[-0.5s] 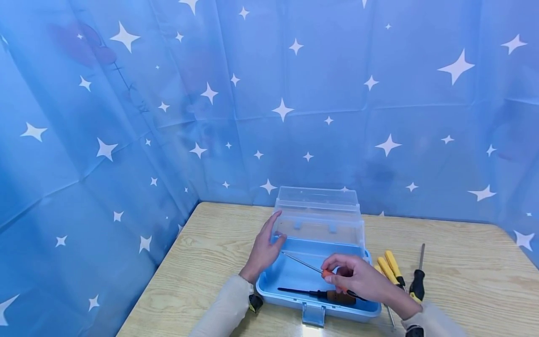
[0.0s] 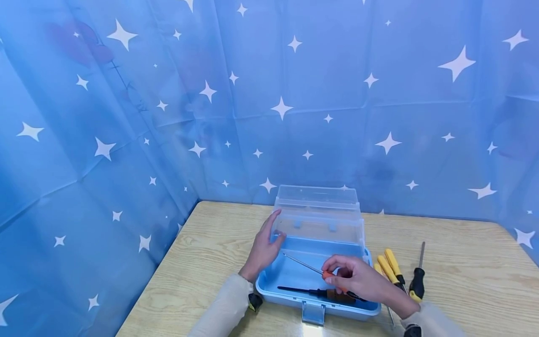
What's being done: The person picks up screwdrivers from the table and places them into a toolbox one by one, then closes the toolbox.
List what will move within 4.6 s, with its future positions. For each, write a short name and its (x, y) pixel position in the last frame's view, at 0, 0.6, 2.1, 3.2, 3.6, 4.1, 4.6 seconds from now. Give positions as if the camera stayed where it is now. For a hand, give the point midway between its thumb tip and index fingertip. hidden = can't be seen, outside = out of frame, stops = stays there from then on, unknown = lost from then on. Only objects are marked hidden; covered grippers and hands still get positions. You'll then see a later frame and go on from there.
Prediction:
red and black screwdriver: (330, 277) (329, 282) (327, 292) (325, 297) stops
right hand: (332, 276) (331, 282) (326, 290) (327, 294) (327, 289) (328, 284) (328, 281)

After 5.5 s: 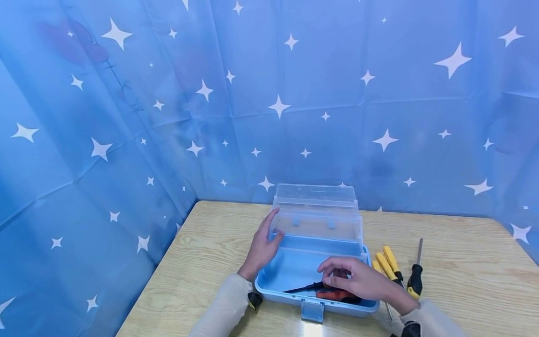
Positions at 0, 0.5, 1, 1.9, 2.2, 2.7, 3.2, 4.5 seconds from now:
right hand: (330, 276) (339, 268) (351, 268) (395, 255) (409, 253) (428, 250) (433, 256) (420, 258)

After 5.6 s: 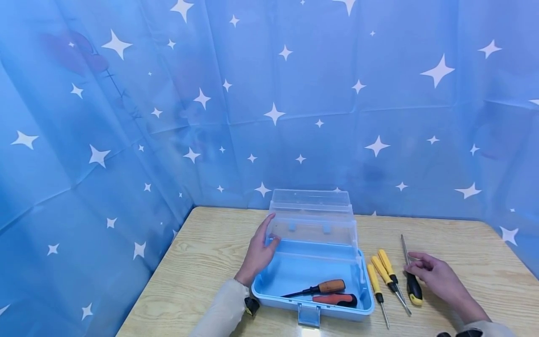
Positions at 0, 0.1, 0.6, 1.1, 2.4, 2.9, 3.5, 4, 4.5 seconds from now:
black screwdriver with yellow end: (409, 271) (410, 271) (412, 271) (413, 270) (398, 259) (395, 256) (391, 252) (388, 252) (379, 250)
right hand: (415, 258) (415, 258) (417, 258) (417, 257) (398, 240) (395, 239) (388, 236) (383, 235) (376, 236)

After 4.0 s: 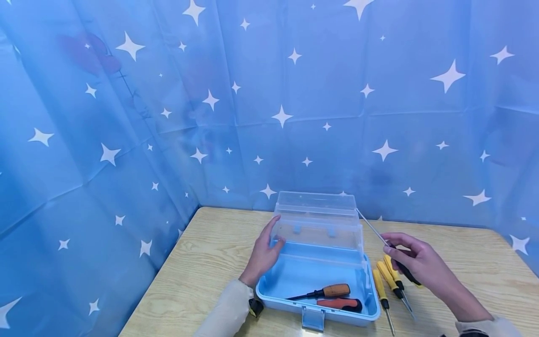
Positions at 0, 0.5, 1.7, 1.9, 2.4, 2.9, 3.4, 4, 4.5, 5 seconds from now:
black screwdriver with yellow end: (396, 256) (387, 254) (364, 255) (362, 256) (353, 260) (347, 262) (335, 270) (330, 281) (330, 286) (328, 290)
right hand: (390, 240) (383, 240) (361, 248) (358, 249) (348, 252) (342, 257) (332, 268) (326, 279) (325, 286) (324, 289)

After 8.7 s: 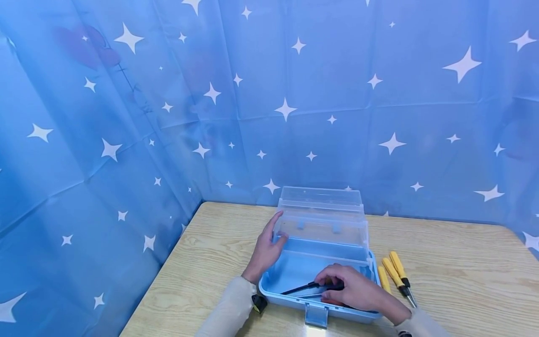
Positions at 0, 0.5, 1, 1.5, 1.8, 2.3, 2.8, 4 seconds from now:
right hand: (325, 288) (325, 288) (326, 287) (327, 284) (330, 281) (348, 274) (376, 264) (407, 252)

